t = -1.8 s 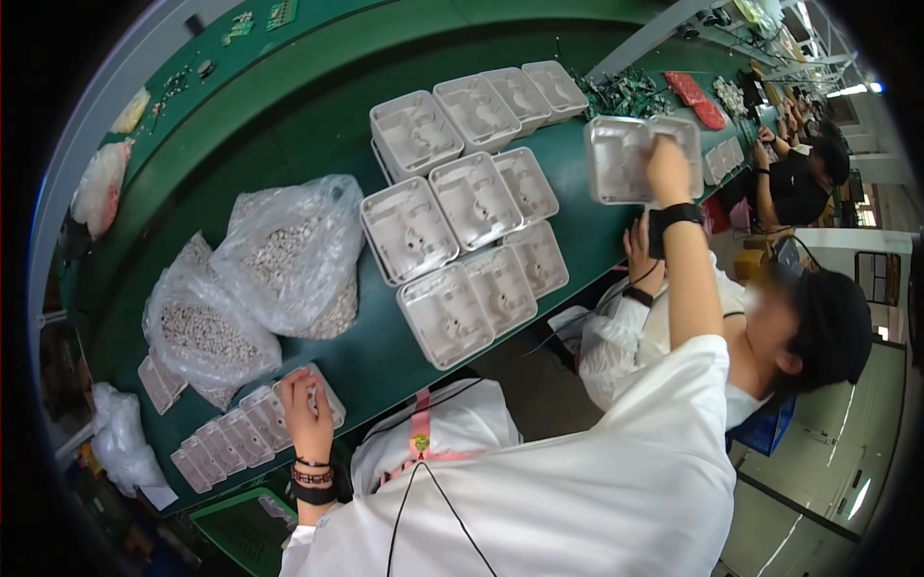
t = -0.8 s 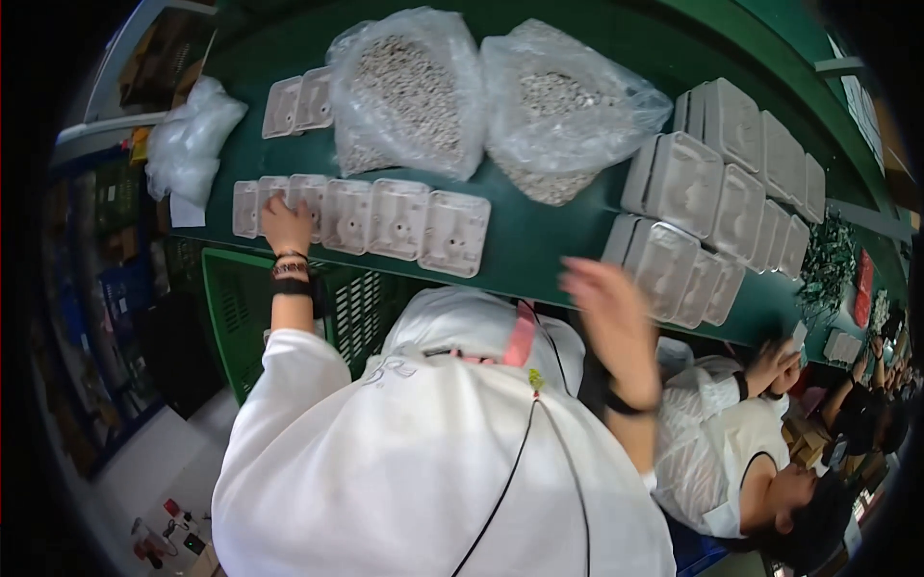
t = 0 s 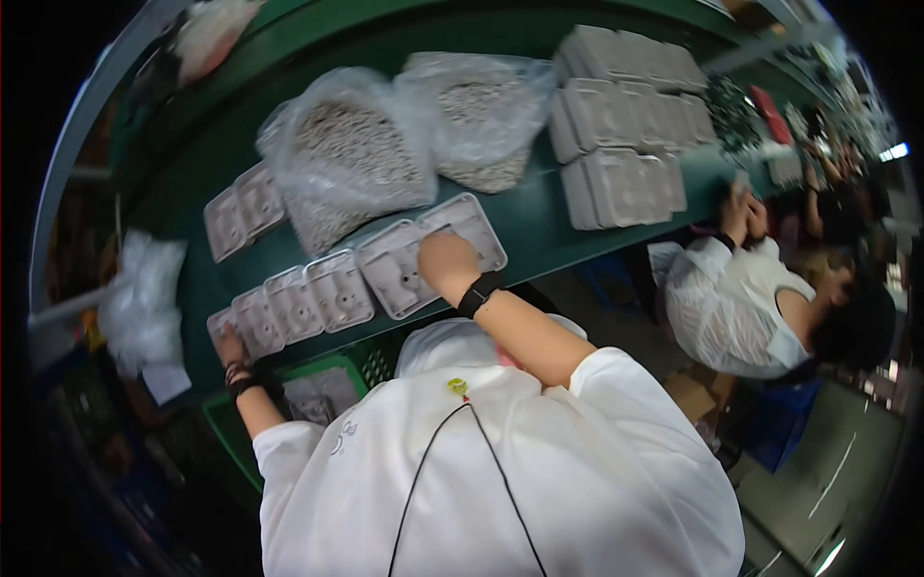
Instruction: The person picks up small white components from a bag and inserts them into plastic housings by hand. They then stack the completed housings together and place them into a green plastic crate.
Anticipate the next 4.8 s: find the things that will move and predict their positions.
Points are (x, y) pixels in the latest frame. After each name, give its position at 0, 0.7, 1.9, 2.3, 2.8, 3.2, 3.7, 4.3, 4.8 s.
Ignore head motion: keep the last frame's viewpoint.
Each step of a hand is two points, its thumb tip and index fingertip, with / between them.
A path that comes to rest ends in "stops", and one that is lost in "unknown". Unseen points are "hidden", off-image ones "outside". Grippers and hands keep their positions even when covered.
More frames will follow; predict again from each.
pair of white plastic housings: (430, 255) (728, 140) (704, 122) (704, 122) hidden hidden hidden hidden hidden
pair of white plastic housings: (318, 297) (318, 297) (501, 227) (502, 225) (704, 87) (700, 124) (693, 121) (703, 124) (703, 124)
pair of white plastic housings: (245, 327) (297, 320) (396, 267) (391, 266) (374, 271) (375, 284) (392, 273) (459, 249) (450, 241)
left hand: (229, 312)/(237, 323) (283, 312)/(278, 322) (361, 280)/(337, 277) (340, 280)/(323, 277) (339, 277)/(321, 280) (342, 288)/(321, 291) (356, 280)/(338, 282) (418, 270)/(403, 268) (407, 270)/(398, 268)
right hand: (431, 253)/(437, 254) (733, 133)/(731, 135) (486, 224)/(502, 214) (495, 220)/(503, 219) (694, 77)/(696, 79) (693, 120)/(696, 121) (687, 112)/(693, 109) (467, 259)/(480, 249) (470, 253)/(470, 244)

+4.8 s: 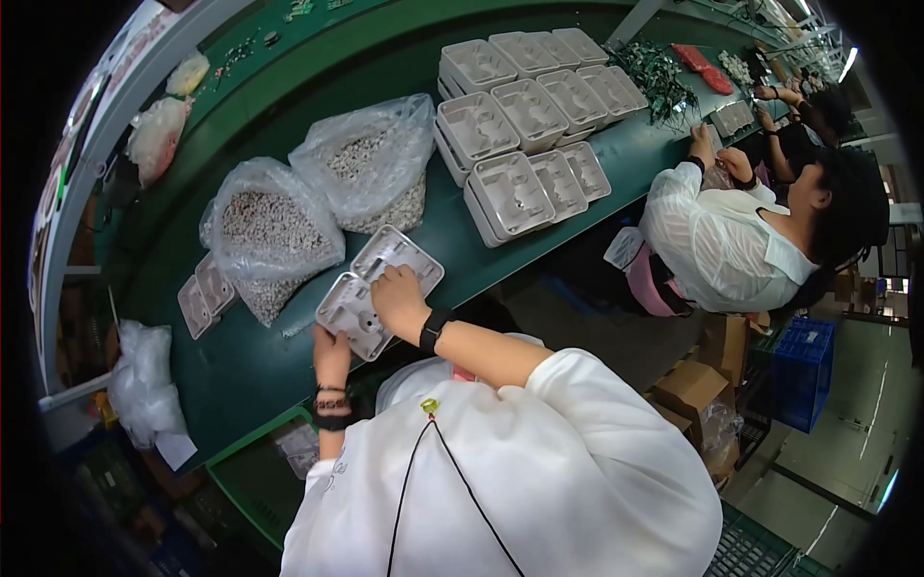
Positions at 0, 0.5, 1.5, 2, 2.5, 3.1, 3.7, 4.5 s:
pair of white plastic housings: (380, 291) (547, 31) (609, 74) (596, 93) (596, 93) (596, 93) (596, 93) hidden
pair of white plastic housings: (206, 293) (206, 293) (206, 293) (213, 301) (225, 351) (402, 278) (406, 277) (608, 75)
left hand: (339, 327)/(334, 327) (424, 246)/(412, 224) (248, 329)/(245, 325) (215, 300)/(210, 306) (225, 359)/(223, 366) (411, 282)/(400, 298) (333, 342)/(330, 340) (397, 295)/(393, 289)
right hand: (385, 299)/(384, 291) (554, 28)/(567, 27) (591, 45)/(596, 33) (420, 350)/(417, 327) (394, 340)/(398, 325) (470, 325)/(471, 320) (406, 279)/(411, 268) (613, 77)/(615, 74)

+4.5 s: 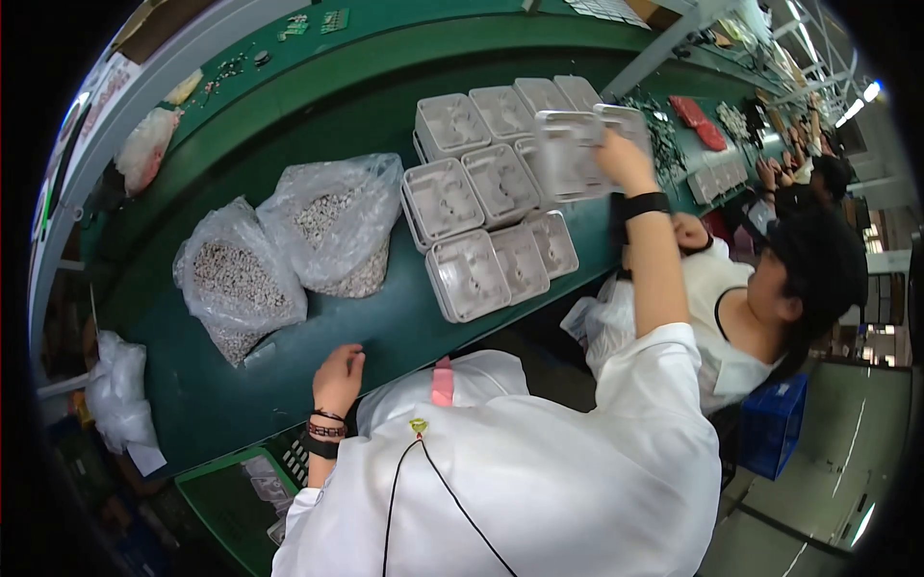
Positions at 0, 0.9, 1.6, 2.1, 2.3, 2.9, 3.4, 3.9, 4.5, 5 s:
white plastic housing: hidden hidden (297, 562) (308, 530) (309, 527) (254, 522) (271, 469) (352, 396) (373, 349) (383, 330)
white plastic housing: hidden hidden hidden hidden hidden hidden hidden (259, 515) (311, 386) (316, 379)
white plastic housing: hidden hidden hidden hidden hidden hidden hidden (246, 503) (252, 408) (260, 379)
left hand: (358, 357)/(355, 349) (410, 376)/(403, 373) (289, 505)/(287, 501) (321, 511)/(307, 518) (326, 512)/(316, 512) (301, 489)/(302, 501) (318, 485)/(317, 488) (271, 515)/(271, 517) (284, 407)/(277, 407) (288, 383)/(281, 383)
right hand: (600, 146)/(603, 141) (611, 156)/(605, 148) (245, 425)/(220, 418) (238, 446)/(234, 426) (241, 453)/(227, 440) (278, 509)/(256, 506) (309, 479)/(290, 486) (391, 396)/(379, 398) (402, 339)/(392, 332) (348, 348)/(335, 326)

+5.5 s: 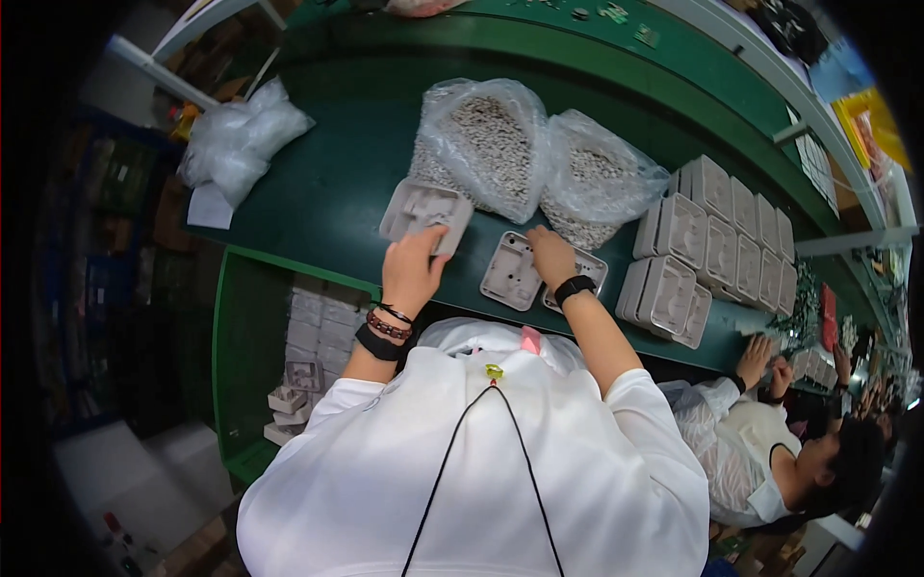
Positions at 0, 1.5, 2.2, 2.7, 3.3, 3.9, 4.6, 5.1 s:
white plastic housing: (513, 270) (544, 271) stops
white plastic housing: (426, 216) (496, 250) (498, 259) stops
white plastic housing: (314, 329) (314, 329) (325, 382) (305, 370) (283, 409) (367, 231) (447, 252) (440, 254)
white plastic housing: hidden (283, 397) (283, 397) (283, 397) (279, 385) (318, 261) (380, 233) (403, 235)
left hand: (441, 250)/(440, 233) (395, 294)/(377, 277) (325, 389)/(334, 394) (312, 383)/(312, 390) (285, 401)/(288, 406) (327, 276)/(337, 258) (351, 231)/(349, 232) (416, 224)/(425, 198)
right hand: (535, 254)/(533, 241) (442, 285)/(434, 271) (379, 333)/(382, 329) (385, 339)/(387, 334) (376, 340)/(379, 335) (389, 207)/(392, 188) (468, 233)/(460, 215) (552, 254)/(557, 244)

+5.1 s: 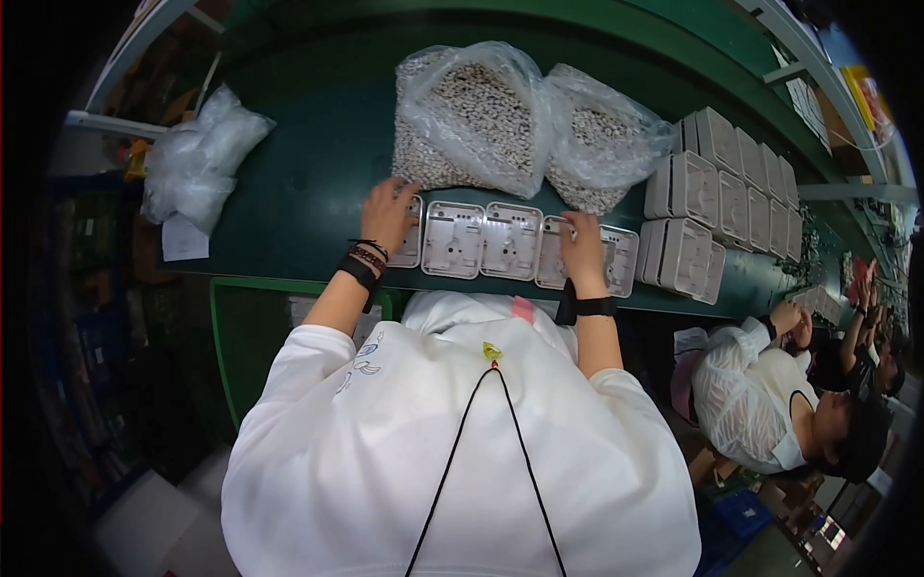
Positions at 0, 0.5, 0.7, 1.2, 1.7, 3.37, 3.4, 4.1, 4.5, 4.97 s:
white plastic housing: hidden hidden hidden (353, 438) (356, 431) (327, 193) (329, 205) (354, 241) stops
white plastic housing: (316, 428) (316, 428) (316, 428) (316, 428) (322, 420) (240, 314) (240, 318) (266, 244) (283, 217) (363, 132)
left hand: (411, 214)/(415, 184) (388, 236)/(372, 226) (377, 241)/(355, 224) (369, 429)/(366, 442) (340, 407)/(354, 413) (262, 335)/(233, 330) (255, 341)/(230, 334) (289, 288)/(275, 248) (270, 252)/(286, 233) (345, 158)/(356, 150)
right hand: (563, 225)/(567, 213) (575, 247)/(595, 237) (532, 238)/(547, 212) (395, 345)/(397, 340) (401, 344)/(399, 339) (351, 173)/(354, 157) (353, 172)/(356, 158) (365, 215)/(357, 197) (515, 256)/(512, 241) (523, 301)/(520, 282)

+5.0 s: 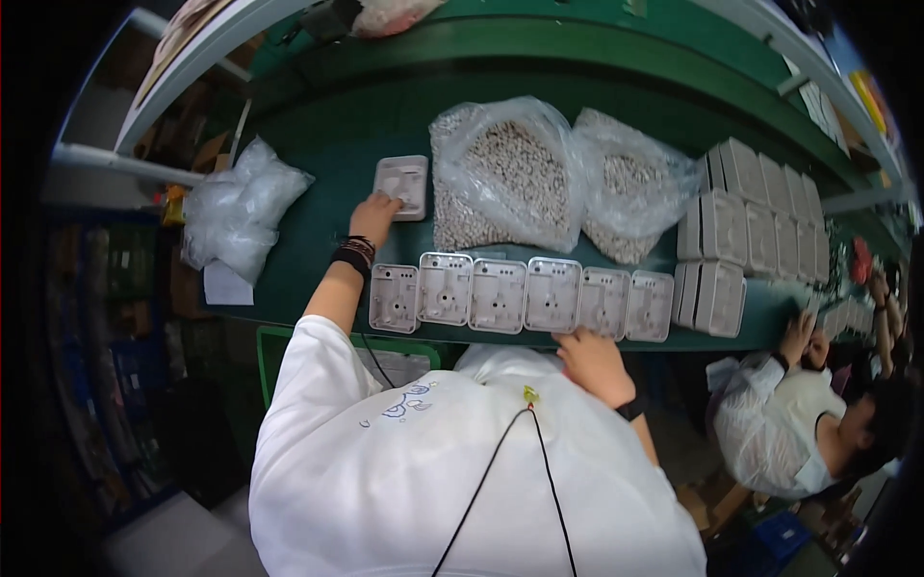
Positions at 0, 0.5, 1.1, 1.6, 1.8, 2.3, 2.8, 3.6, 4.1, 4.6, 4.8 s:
white plastic housing: (394, 297) (394, 297) (394, 297) (394, 297) (394, 297) (394, 297) (394, 297) (391, 296) (382, 289) (372, 290) (403, 293)
white plastic housing: (349, 480) (349, 480) (358, 478) (382, 460) (359, 406) (276, 269) (362, 191) stops
left hand: (385, 212)/(395, 205) (338, 309)/(321, 293) (373, 473)/(364, 482) (378, 452)/(374, 452) (375, 408)/(370, 407) (319, 300)/(306, 283) (376, 199)/(371, 191) (381, 275)/(364, 278) (367, 265)/(350, 267) (354, 282)/(340, 268) (384, 266)/(361, 247)
right hand: (562, 352)/(560, 335) (438, 384)/(420, 377) (431, 408)/(433, 402) (434, 419)/(434, 410) (432, 420)/(432, 412) (445, 377)/(442, 368) (636, 343)/(642, 333) (604, 317)/(624, 292) (608, 312)/(616, 295) (648, 323)/(652, 311) (544, 374)/(540, 361)

